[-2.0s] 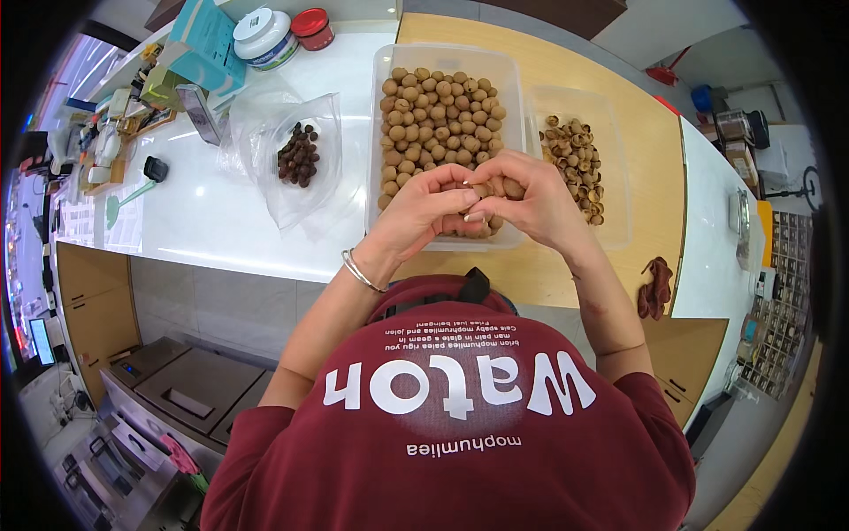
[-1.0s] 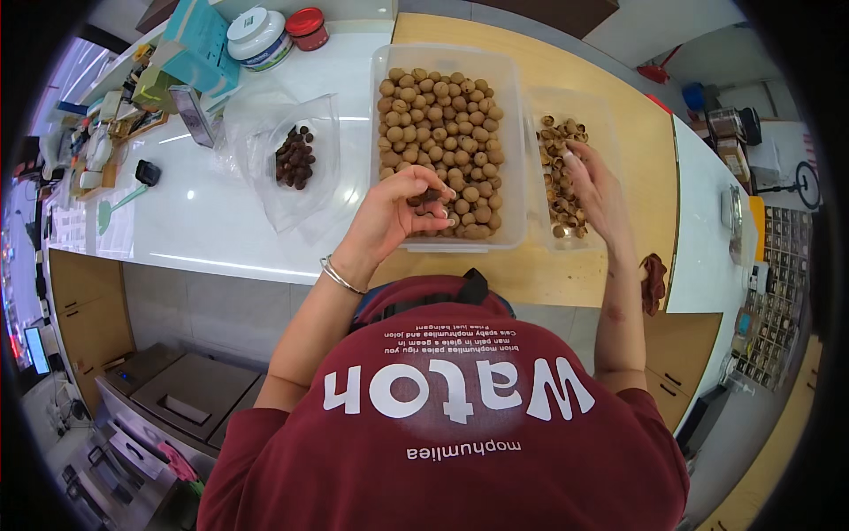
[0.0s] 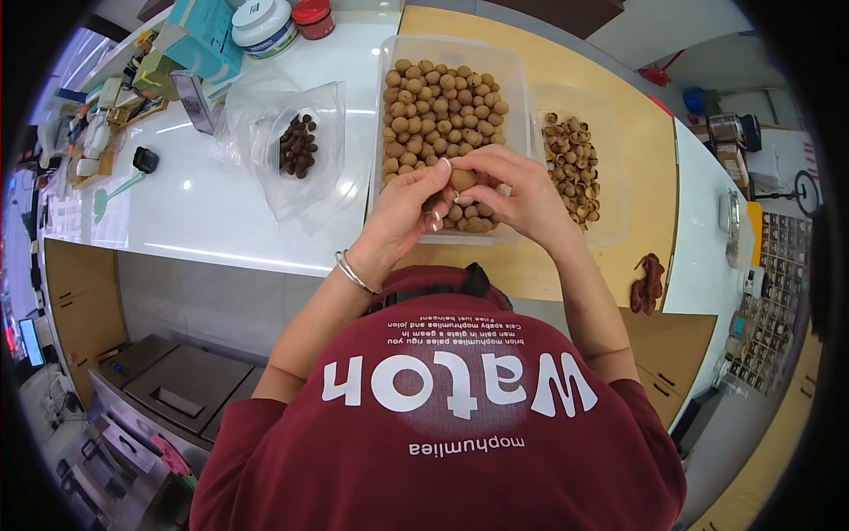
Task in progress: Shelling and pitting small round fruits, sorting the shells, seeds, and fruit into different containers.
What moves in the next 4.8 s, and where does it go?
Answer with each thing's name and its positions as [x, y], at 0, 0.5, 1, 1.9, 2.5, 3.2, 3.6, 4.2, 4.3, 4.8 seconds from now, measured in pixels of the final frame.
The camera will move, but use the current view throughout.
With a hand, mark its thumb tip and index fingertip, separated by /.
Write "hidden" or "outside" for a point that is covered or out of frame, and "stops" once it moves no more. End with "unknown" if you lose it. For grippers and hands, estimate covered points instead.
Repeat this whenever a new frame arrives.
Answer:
tan longan: [462, 178] [468, 178] [470, 171] [453, 167] [438, 168] [432, 180] hidden hidden hidden hidden
small dark shelled longan: [414, 267] [414, 267] [414, 267] [414, 267] [414, 267] [414, 267] [414, 267] [414, 267] [414, 267] [424, 283]
left hand: [441, 162]/[453, 183] [458, 170]/[463, 178] [450, 162]/[466, 171] [442, 151]/[463, 152] [416, 142]/[443, 156] [409, 141]/[437, 155] [322, 147]/[330, 138] [329, 219]/[336, 211] [336, 241]/[344, 239] [362, 244]/[377, 246]
right hand: [465, 197]/[461, 161] [464, 193]/[460, 167] [482, 177]/[465, 159] [480, 167]/[476, 147] [455, 175]/[451, 151] [444, 168]/[444, 159] [514, 154]/[522, 149] [581, 220]/[582, 216] [522, 266]/[523, 261] [429, 293]/[428, 277]

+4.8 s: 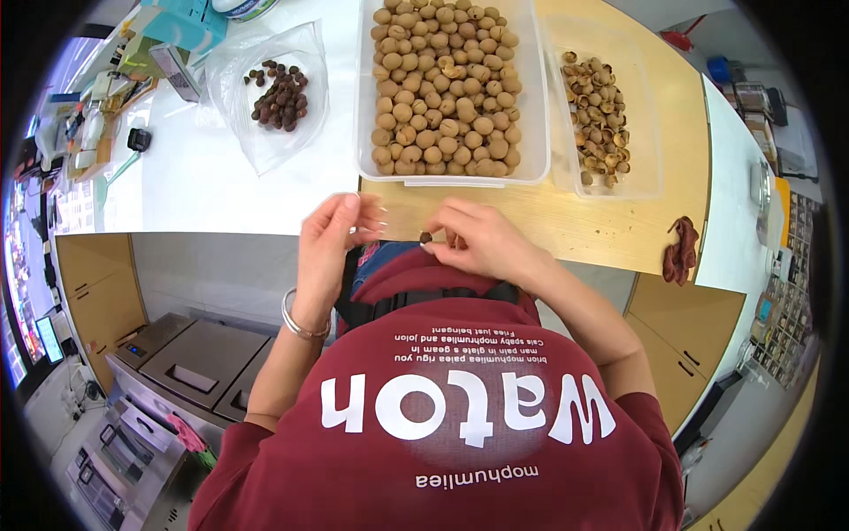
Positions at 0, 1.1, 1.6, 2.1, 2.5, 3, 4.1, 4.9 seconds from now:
tan longan: hidden [409, 116] [432, 135] [440, 129] [447, 128] [445, 116] [366, 90] hidden
left hand: [351, 194]/[371, 197] [371, 130]/[387, 123] [414, 138]/[426, 128] [437, 137]/[438, 134] [435, 127]/[446, 133] [434, 120]/[448, 127] [344, 59]/[385, 57] [421, 94]/[456, 105]
right hand: [433, 249]/[432, 231] [425, 129]/[406, 103] [441, 156]/[423, 112] [453, 146]/[429, 108] [453, 144]/[430, 110] [455, 111]/[437, 110] [586, 80]/[587, 52] [467, 104]/[449, 72]

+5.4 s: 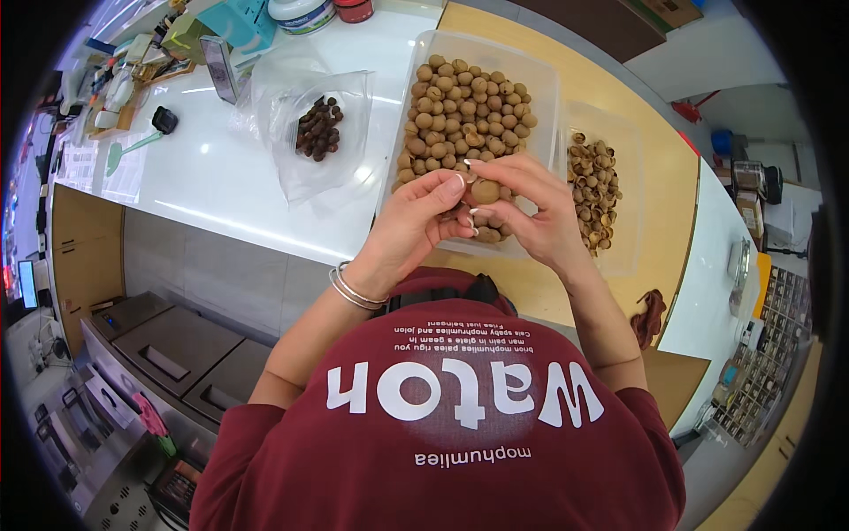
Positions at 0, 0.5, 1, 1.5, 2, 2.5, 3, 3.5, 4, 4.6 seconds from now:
tan longan: [484, 191] [487, 192] [482, 193] [466, 196] hidden hidden hidden hidden hidden hidden
handful of dark shelled longans: hidden hidden hidden [455, 198] [451, 193] [391, 175] [407, 194] [423, 215] [451, 202] [395, 179]
left hand: [453, 180]/[470, 182] [473, 198]/[478, 182] [462, 188]/[470, 181] [458, 163]/[473, 164] [463, 154]/[480, 159] [396, 143]/[419, 143] [454, 185]/[467, 181] [445, 181]/[465, 178] [460, 169]/[477, 179] [397, 137]/[429, 138]
right hand: [486, 207]/[479, 170] [488, 208]/[488, 169] [483, 208]/[476, 176] [477, 206]/[469, 169] [534, 184]/[535, 147] [466, 189]/[455, 176] [470, 214]/[468, 176] [476, 201]/[466, 167] [490, 206]/[485, 177] [521, 159]/[523, 134]

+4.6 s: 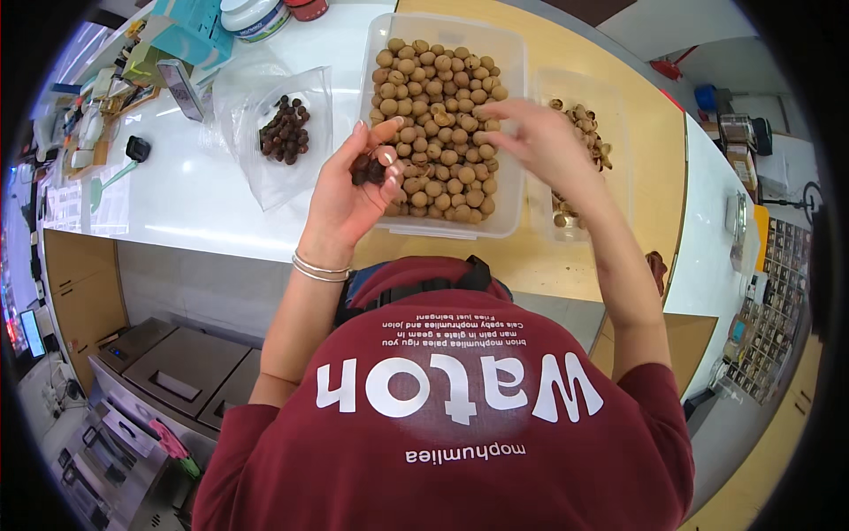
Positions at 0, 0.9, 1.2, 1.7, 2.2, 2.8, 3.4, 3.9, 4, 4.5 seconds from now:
tan longan: hidden hidden [428, 150] [438, 169] [442, 156] [449, 158] hidden hidden hidden hidden
handful of dark shelled longans: [367, 170] [333, 184] [386, 202] hidden hidden [426, 181] [431, 181] [342, 167] [341, 177] hidden
left hand: [364, 127]/[397, 124] [320, 147]/[349, 131] [387, 162]/[407, 160] [423, 164]/[437, 164] [421, 160]/[439, 152] [431, 150]/[440, 146] [428, 144]/[457, 151] [326, 128]/[356, 129] [325, 139]/[354, 141] [412, 175]/[423, 170]
right hand: [497, 133]/[496, 107] [427, 170]/[415, 156] [446, 163]/[432, 140] [444, 180]/[434, 153] [465, 157]/[449, 140] [458, 177]/[456, 156] [494, 171]/[497, 145] [435, 187]/[427, 169] [424, 190]/[417, 173] [433, 200]/[421, 165]

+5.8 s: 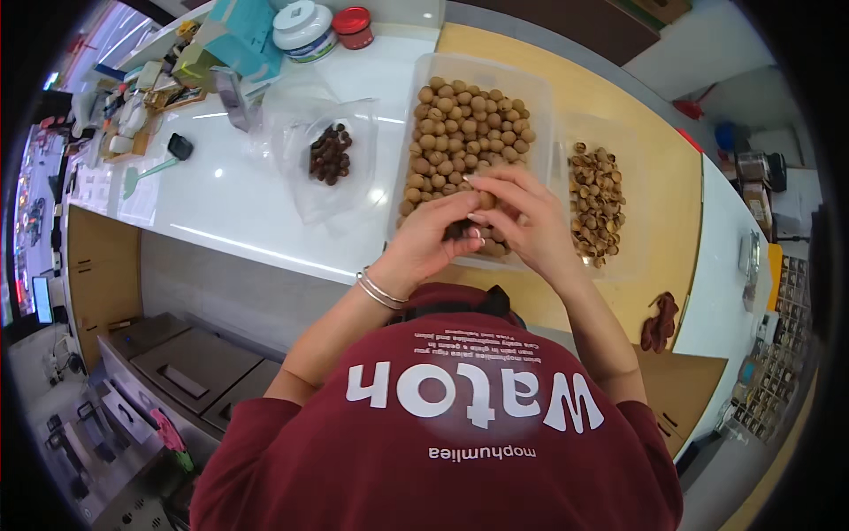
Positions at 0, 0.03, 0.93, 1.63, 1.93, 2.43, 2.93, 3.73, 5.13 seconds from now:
tan longan: hidden hidden [458, 157] [460, 195] [464, 193] [408, 181] [357, 173] hidden hidden
left hand: [459, 189]/[478, 196] [464, 192]/[483, 201] [389, 171]/[391, 153] [445, 191]/[457, 186] [442, 187]/[457, 182] [457, 180]/[471, 194] [348, 136]/[376, 134] [455, 203]/[466, 196] [456, 196]/[477, 202]
right hand: [486, 217]/[477, 185] [489, 218]/[480, 188] [464, 188]/[456, 178] [469, 211]/[460, 183] [474, 210]/[461, 180] [510, 201]/[501, 171] [448, 209]/[437, 195] [475, 219]/[468, 194] [477, 223]/[486, 191]

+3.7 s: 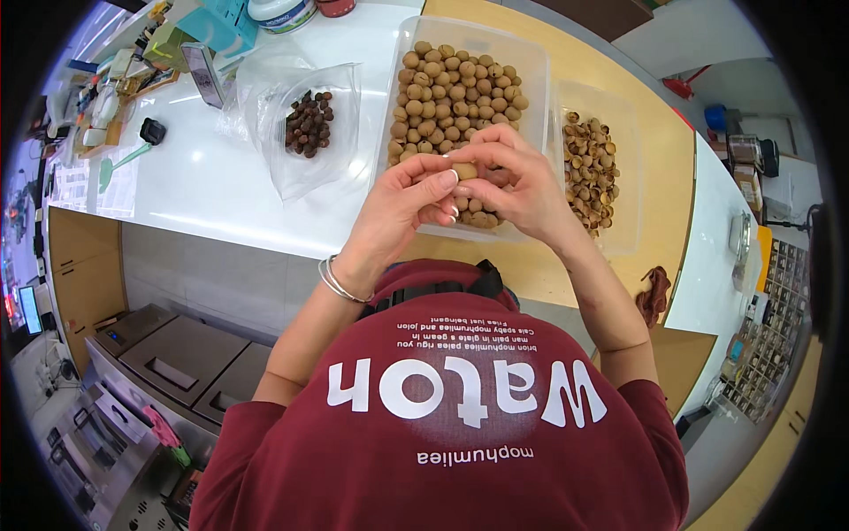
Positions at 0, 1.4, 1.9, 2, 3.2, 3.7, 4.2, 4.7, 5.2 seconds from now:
tan longan: hidden [464, 169] [468, 176] [468, 176] [483, 177] [443, 195] [371, 218] [312, 241] [294, 245]
left hand: [443, 172]/[454, 164] [444, 164]/[467, 171] [459, 177]/[468, 165] [459, 178]/[467, 166] [467, 176]/[478, 170] [445, 168]/[463, 166] [343, 236]/[367, 232] [299, 217]/[319, 210] [275, 225]/[293, 211]
right hand: [465, 188]/[457, 162] [469, 193]/[478, 158] [473, 193]/[470, 158] [474, 192]/[469, 157] [481, 192]/[469, 160] [483, 173]/[472, 148] [321, 153]/[324, 149] [495, 121]/[498, 119] [351, 141]/[346, 142]

